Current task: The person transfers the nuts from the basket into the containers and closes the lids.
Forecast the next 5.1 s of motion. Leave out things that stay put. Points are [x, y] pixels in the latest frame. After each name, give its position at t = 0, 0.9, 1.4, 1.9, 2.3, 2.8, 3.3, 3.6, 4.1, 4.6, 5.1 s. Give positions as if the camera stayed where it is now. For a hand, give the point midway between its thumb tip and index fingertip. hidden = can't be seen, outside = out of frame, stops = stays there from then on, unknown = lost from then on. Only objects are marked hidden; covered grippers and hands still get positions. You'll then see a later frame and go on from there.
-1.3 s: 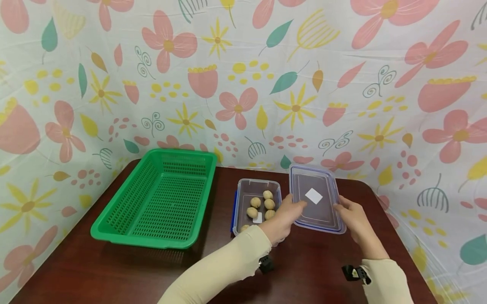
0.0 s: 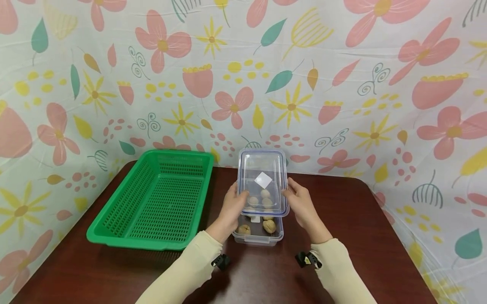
clear plastic lid with blue rim: [263, 182] [265, 170] [267, 169] [267, 180] [266, 191] [261, 199] [259, 204] stops
left hand: [250, 186] [248, 174] [246, 172] [242, 180] [247, 188] [246, 192] [246, 197] [245, 198] [245, 199] [239, 204] [240, 205]
right hand: [294, 183] [301, 169] [305, 169] [304, 174] [294, 185] [289, 189] [287, 197] unknown

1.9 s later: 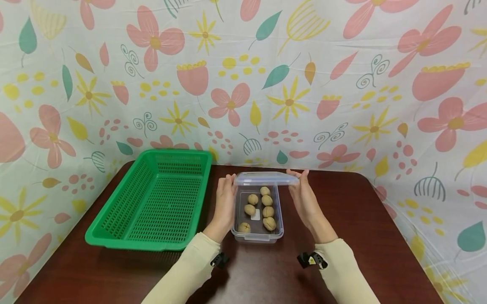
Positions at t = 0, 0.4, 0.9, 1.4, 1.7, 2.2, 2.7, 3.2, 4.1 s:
clear plastic lid with blue rim: [266, 178] [264, 189] [260, 197] [258, 202] stops
left hand: [240, 179] [246, 186] [245, 190] [245, 195] [244, 196] [244, 197] [239, 202] [239, 203] [243, 201]
right hand: [303, 171] [293, 183] [289, 186] [286, 194] unknown

